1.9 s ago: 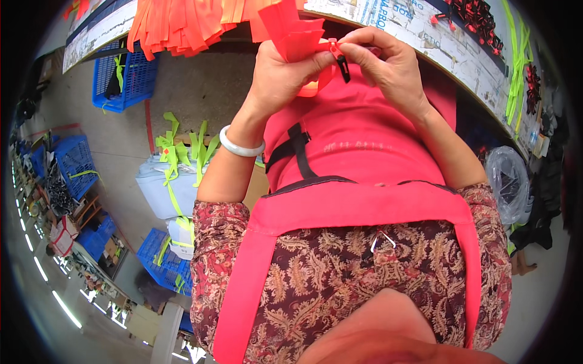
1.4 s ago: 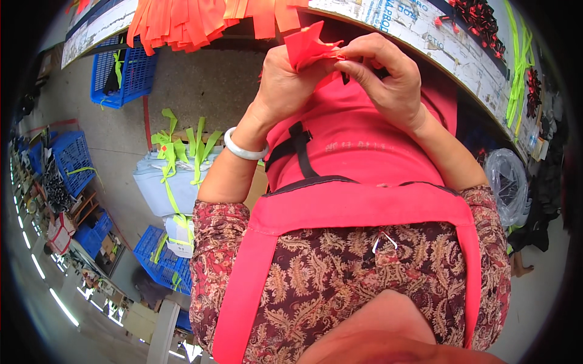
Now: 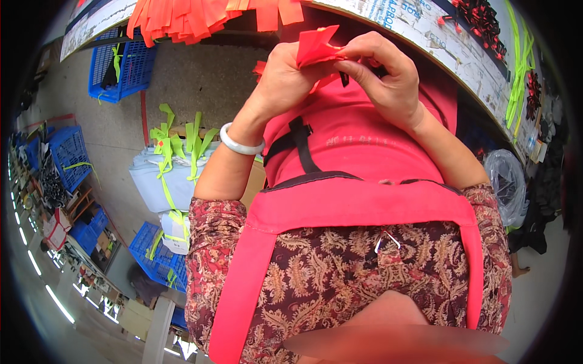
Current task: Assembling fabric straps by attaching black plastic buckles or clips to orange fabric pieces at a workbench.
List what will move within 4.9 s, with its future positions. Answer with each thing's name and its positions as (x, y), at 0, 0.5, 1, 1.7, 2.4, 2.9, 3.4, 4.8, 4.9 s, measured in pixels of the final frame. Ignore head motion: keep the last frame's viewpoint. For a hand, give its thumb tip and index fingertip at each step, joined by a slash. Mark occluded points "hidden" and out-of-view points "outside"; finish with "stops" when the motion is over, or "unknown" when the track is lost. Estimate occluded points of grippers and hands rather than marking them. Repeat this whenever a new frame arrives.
bundle of orange fabric strips: (315, 48) (320, 59) (316, 58) (347, 49) (350, 36) (331, 24) (232, 24) (242, 17) (226, 18)
orange fabric zipper strip: (330, 76) (331, 74) (327, 77) (371, 66) (372, 64) (353, 72) outside outside outside
orange slider with black pull tab: (343, 75) (342, 75) (338, 75) (380, 52) (383, 46) (366, 56) outside hidden hidden
orange fabric zipper strip: hidden hidden hidden hidden hidden hidden hidden outside (404, 33)
left hand: (336, 67)/(342, 57) (336, 66)/(345, 56) (333, 63)/(344, 54) (365, 39)/(373, 43) (371, 26)/(374, 26) (369, 38)/(370, 37) (271, 10)/(277, 7) (260, 4)/(271, 0) (245, 1)/outside
right hand: (343, 64)/(344, 53) (343, 62)/(345, 52) (341, 65)/(342, 52) (380, 36)/(379, 42) (387, 25)/(384, 32) (367, 56)/(370, 53) outside unknown

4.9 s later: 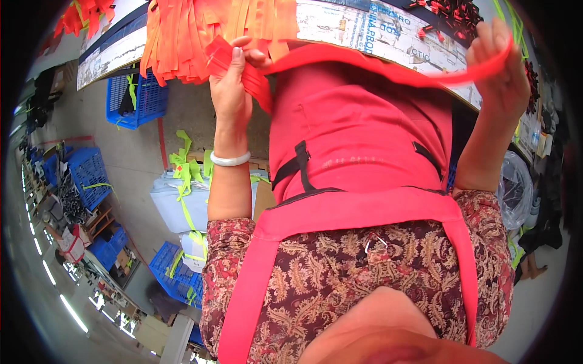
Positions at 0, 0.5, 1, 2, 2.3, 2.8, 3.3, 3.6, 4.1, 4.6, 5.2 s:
bundle of orange fabric strips: (228, 64) (295, 56) (347, 75) (333, 43) (337, 45) (353, 57) (353, 60) (352, 64) (345, 60) (342, 60) (312, 52)
orange fabric zipper strip: (373, 64) (347, 133) (359, 132) (352, 85) (365, 64) (365, 76) (365, 80) (366, 81) (363, 79) (361, 81) (352, 71)
orange slider with black pull tab: hidden hidden hidden hidden (391, 46) (374, 68) (374, 61) hidden hidden hidden (340, 77)
left hand: (241, 47)/(254, 39) (327, 54)/(329, 46) (365, 63)/(361, 60) (361, 49)/(368, 54) (356, 50)/(362, 50) (368, 65)/(371, 63) (366, 69)/(368, 67) (364, 71)/(368, 69) (359, 69)/(366, 67) (359, 69)/(363, 65) (340, 58)/(345, 53)
right hand: (517, 44)/(500, 40) (355, 58)/(351, 60) (356, 64)/(351, 70) (375, 55)/(361, 54) (394, 49)/(384, 43) (377, 72)/(381, 66) (376, 70)/(378, 63) (375, 71)/(377, 61) (373, 71)/(369, 58) (370, 72)/(367, 60) (366, 65)/(357, 60)

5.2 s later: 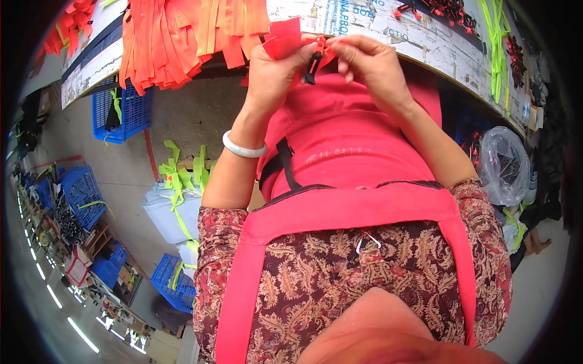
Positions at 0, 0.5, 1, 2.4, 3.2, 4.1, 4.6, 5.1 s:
bundle of orange fabric strips: (282, 42) (272, 48) (274, 51) (282, 54) (277, 57) (281, 59) (273, 56) (280, 61)
orange fabric zipper strip: (326, 56) (319, 81) (321, 81) (311, 88) (311, 87) (311, 90) (323, 85) (311, 90)
orange slider with black pull tab: (314, 64) (304, 73) (308, 79) (317, 89) (319, 85) (322, 90) (313, 86) (321, 90)
left hand: (312, 44)/(317, 39) (302, 57)/(308, 52) (304, 60)/(309, 57) (313, 68)/(314, 68) (305, 65)/(309, 63) (306, 71)/(311, 70) (299, 67)/(306, 67) (305, 73)/(309, 71)
right hand: (340, 48)/(330, 45) (330, 60)/(323, 61) (329, 65)/(328, 70) (328, 76)/(331, 79) (322, 71)/(330, 74) (323, 76)/(330, 79) (321, 71)/(328, 74) (323, 78)/(327, 81)

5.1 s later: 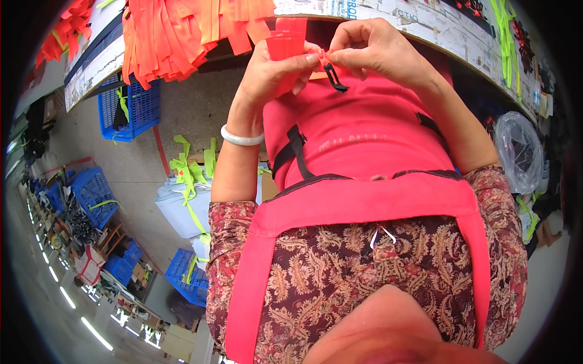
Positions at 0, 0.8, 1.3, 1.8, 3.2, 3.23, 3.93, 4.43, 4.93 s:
bundle of orange fabric strips: (286, 44) (270, 41) (276, 43) (293, 29) (301, 23) (300, 23) (299, 25) (302, 28) (293, 23)
orange fabric zipper strip: (321, 73) (324, 63) (322, 70) (334, 69) (348, 69) (348, 69) (347, 62) (361, 63) (357, 67)
orange slider with black pull tab: (331, 72) (310, 69) (314, 78) (319, 62) (334, 60) (334, 61) (345, 58) (352, 57) (339, 54)
left hand: (314, 55)/(317, 54) (294, 51)/(306, 50) (302, 56)/(312, 54) (310, 45)/(315, 46) (329, 34)/(332, 46) (328, 35)/(332, 45) (333, 38)/(336, 34) (339, 36)/(341, 31) (326, 30)/(332, 30)
right hand: (333, 59)/(337, 62) (327, 44)/(314, 35) (321, 51)/(315, 53) (340, 48)/(325, 36) (381, 45)/(372, 45) (380, 46)/(371, 46) (366, 45)/(358, 57) (370, 43)/(361, 56) (366, 46)/(358, 56)

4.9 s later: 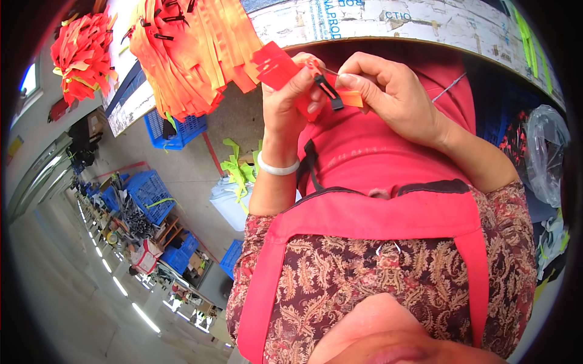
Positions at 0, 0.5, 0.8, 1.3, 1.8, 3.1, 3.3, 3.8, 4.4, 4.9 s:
bundle of orange fabric strips: (278, 69) (280, 74) (284, 77) (284, 84) (277, 82) (283, 92) (284, 97) (305, 101) (297, 96) (296, 92)
orange fabric zipper strip: (347, 97) (346, 98) (347, 99) (344, 97) (330, 96) (334, 99) (333, 105) (351, 117) (339, 114) (338, 113)
orange slider with black pull tab: (327, 88) (331, 92) (336, 94) (333, 97) (326, 94) (330, 102) (326, 106) (344, 113) (341, 114) (338, 111)
thin metal pin: (333, 73) (334, 72) (335, 74) (333, 77) (331, 73) (333, 84) (333, 87) (341, 41) hidden hidden
left hand: (309, 69)/(318, 63) (311, 72)/(320, 68) (316, 77)/(322, 69) (317, 79)/(320, 73) (309, 76)/(314, 68) (318, 85)/(319, 78) (315, 88)/(315, 77) (332, 105)/(333, 97) (323, 99)/(326, 91) (323, 96)/(325, 88)
right hand: (347, 79)/(345, 87) (347, 79)/(346, 88) (346, 81)/(344, 89) (342, 84)/(342, 93) (347, 85)/(341, 88) (345, 93)/(338, 98) (347, 93)/(341, 99) (358, 52)/(353, 69) unknown

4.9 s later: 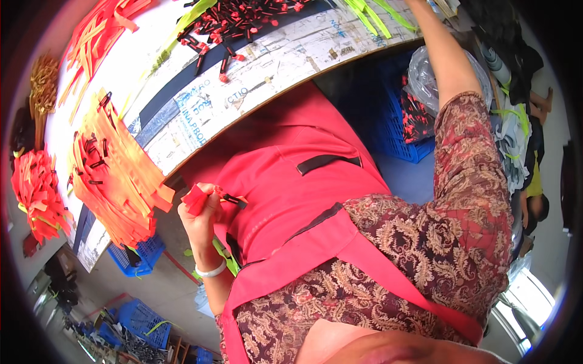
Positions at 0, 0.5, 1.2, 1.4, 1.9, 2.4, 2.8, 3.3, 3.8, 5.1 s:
bundle of orange fabric strips: (195, 200) (199, 189) (187, 183) (180, 191) (175, 200) (171, 201) (172, 198) (174, 199) (178, 198) (200, 199)
orange fabric zipper strip: (232, 200) (235, 191) (230, 186) (220, 190) (202, 178) (203, 195) (199, 186) (205, 194) (203, 197) (204, 190)
orange slider with black pull tab: (231, 198) (234, 189) (227, 179) (218, 183) (207, 190) (204, 199) (202, 201) (204, 201) (205, 196) (219, 201)
left hand: (215, 193)/(213, 187) (219, 185)/(218, 179) (206, 177)/(207, 170) (196, 182)/(199, 175) (188, 191)/(190, 184) (186, 193)/(190, 186) (187, 191)/(191, 183) (189, 191)/(193, 185) (194, 192)/(196, 184) (209, 193)/(207, 187)
right hand: outside outside (273, 67)/(263, 62) (241, 182)/(215, 162) (199, 167)/(196, 168) (197, 184)/(198, 186) (196, 185)/(189, 181) (199, 189)/(202, 186) (198, 185)/(202, 183) (208, 195)/(202, 189)

